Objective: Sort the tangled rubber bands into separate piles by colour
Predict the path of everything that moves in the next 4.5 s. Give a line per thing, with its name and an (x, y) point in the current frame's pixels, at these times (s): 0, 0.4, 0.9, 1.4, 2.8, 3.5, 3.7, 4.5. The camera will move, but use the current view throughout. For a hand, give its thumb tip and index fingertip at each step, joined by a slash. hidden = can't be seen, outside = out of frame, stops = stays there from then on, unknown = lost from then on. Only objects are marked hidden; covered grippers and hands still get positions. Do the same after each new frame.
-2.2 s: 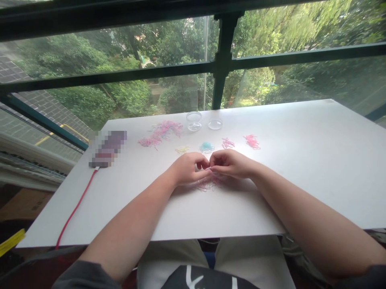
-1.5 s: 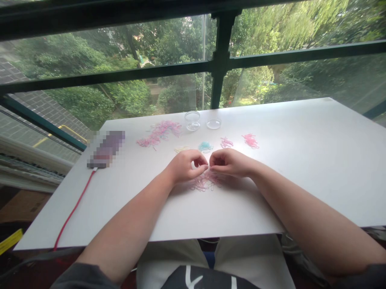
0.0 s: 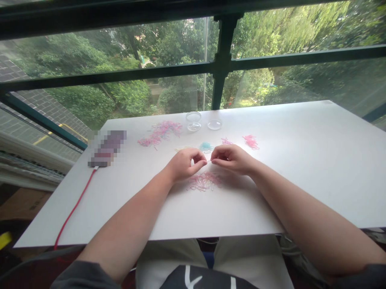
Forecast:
purple rubber band: (209, 161) (211, 162) (233, 138) (229, 141) hidden hidden hidden hidden
purple rubber band: hidden hidden hidden hidden (219, 168) (227, 145) (228, 144) hidden
left hand: (206, 163)/(204, 165) (207, 165)/(206, 167) (203, 164)/(202, 166) (204, 167)/(203, 169) (203, 170)/(206, 169) (207, 171)/(209, 166) (207, 171)/(209, 168) (203, 168)/(204, 170)
right hand: (213, 163)/(214, 164) (215, 163)/(216, 165) (235, 139)/(235, 141) (232, 139)/(230, 143) (223, 170)/(224, 172) (230, 145)/(229, 147) (232, 143)/(230, 146) (219, 170)/(211, 167)

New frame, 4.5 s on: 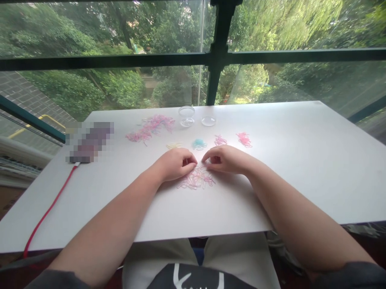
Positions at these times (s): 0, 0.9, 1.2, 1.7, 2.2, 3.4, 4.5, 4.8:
pink rubber band: (203, 165) (209, 151) (216, 146) (243, 136) hidden hidden hidden hidden
left hand: (194, 165)/(196, 167) (194, 166)/(195, 167) (193, 166)/(195, 167) (193, 165)/(193, 167) (193, 165)/(193, 166) (190, 165)/(195, 163) (196, 160)/(197, 158) (198, 163)/(197, 160)
right hand: (211, 167)/(203, 165) (213, 153)/(214, 154) (219, 148)/(222, 148) (247, 135)/(243, 136) (251, 125)/(245, 126) (212, 165)/(210, 167) (205, 163)/(205, 163) (206, 164)/(206, 164)

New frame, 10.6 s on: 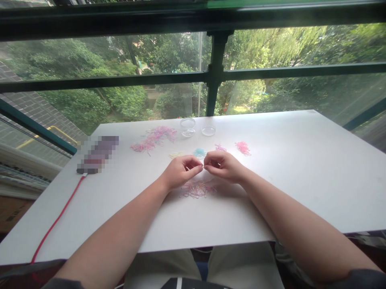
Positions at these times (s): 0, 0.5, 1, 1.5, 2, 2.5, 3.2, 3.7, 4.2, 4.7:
purple rubber band: (204, 167) (203, 168) (203, 167) (203, 166) (211, 154) (221, 150) hidden hidden hidden hidden
yellow rubber band: hidden hidden hidden hidden hidden hidden (205, 181) (204, 181) (182, 155) (175, 154)
purple rubber band: hidden hidden hidden hidden hidden hidden hidden hidden (213, 176) (219, 161)
left hand: (202, 169)/(202, 169) (201, 172)/(194, 173) (197, 167)/(195, 176) (201, 168)/(200, 170) (199, 171)/(199, 173) (198, 172)/(198, 174) (203, 181)/(202, 183) (204, 182)/(201, 183) (179, 158)/(183, 155) (170, 159)/(175, 150)
right hand: (208, 168)/(209, 170) (208, 169)/(208, 171) (209, 167)/(209, 168) (208, 168)/(209, 169) (217, 157)/(217, 159) (224, 149)/(222, 150) (199, 149)/(198, 150) (185, 153)/(182, 150) (220, 178)/(214, 177) (222, 162)/(220, 163)

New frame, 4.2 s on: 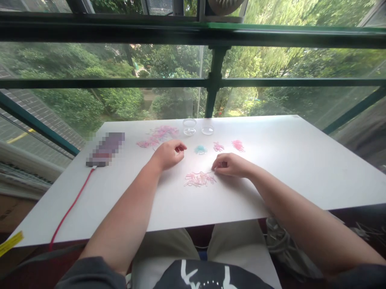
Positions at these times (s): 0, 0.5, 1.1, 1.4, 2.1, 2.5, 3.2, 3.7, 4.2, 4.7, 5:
purple rubber band: (212, 170) (217, 157) (221, 147) hidden hidden hidden hidden hidden hidden hidden hidden
pink rubber band: hidden hidden hidden hidden hidden hidden (203, 168) (202, 167) (205, 165) (242, 144) (242, 146)
left hand: (182, 154)/(186, 151) (173, 155)/(178, 147) (183, 161)/(191, 158) (189, 173)/(198, 172) (194, 173)/(197, 173) (193, 168)/(195, 169) (197, 170)/(195, 172) (200, 167)/(198, 170) (199, 170)/(199, 172) (197, 171)/(195, 173) (197, 170)/(195, 172)
right hand: (218, 171)/(213, 171) (220, 158)/(218, 159) (225, 149)/(222, 151) (213, 174)/(209, 171) (209, 175)/(206, 173) (209, 170)/(209, 171) (207, 168)/(205, 169) (205, 168)/(205, 169) (209, 167)/(208, 169) (242, 144)/(241, 146) (244, 146)/(243, 146)

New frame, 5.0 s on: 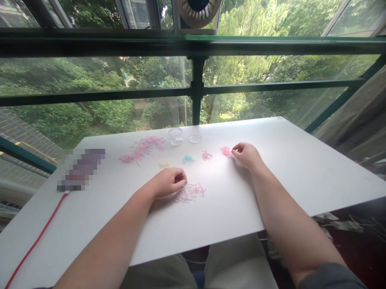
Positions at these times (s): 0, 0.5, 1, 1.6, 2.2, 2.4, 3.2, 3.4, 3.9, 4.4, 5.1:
purple rubber band: hidden hidden hidden hidden (200, 190) (199, 189) (198, 186) (196, 183) (198, 172) (196, 174) (209, 154)
left hand: (185, 182)/(183, 185) (185, 183)/(187, 182) (188, 185)/(189, 185) (186, 183)/(190, 180) (187, 185)/(189, 184) (187, 185)/(189, 185) (187, 185)/(189, 185) (187, 184)/(189, 185) (187, 184)/(188, 185) (194, 178)/(194, 180) (190, 179)/(190, 181)
right hand: (233, 152)/(232, 152) (206, 179)/(201, 180) (205, 183)/(203, 184) (207, 177)/(204, 178) (205, 191)/(201, 192) (205, 192)/(200, 190) (202, 189)/(203, 189) (198, 185)/(203, 184) (200, 171)/(202, 174) (198, 174)/(199, 175) (212, 153)/(210, 154)

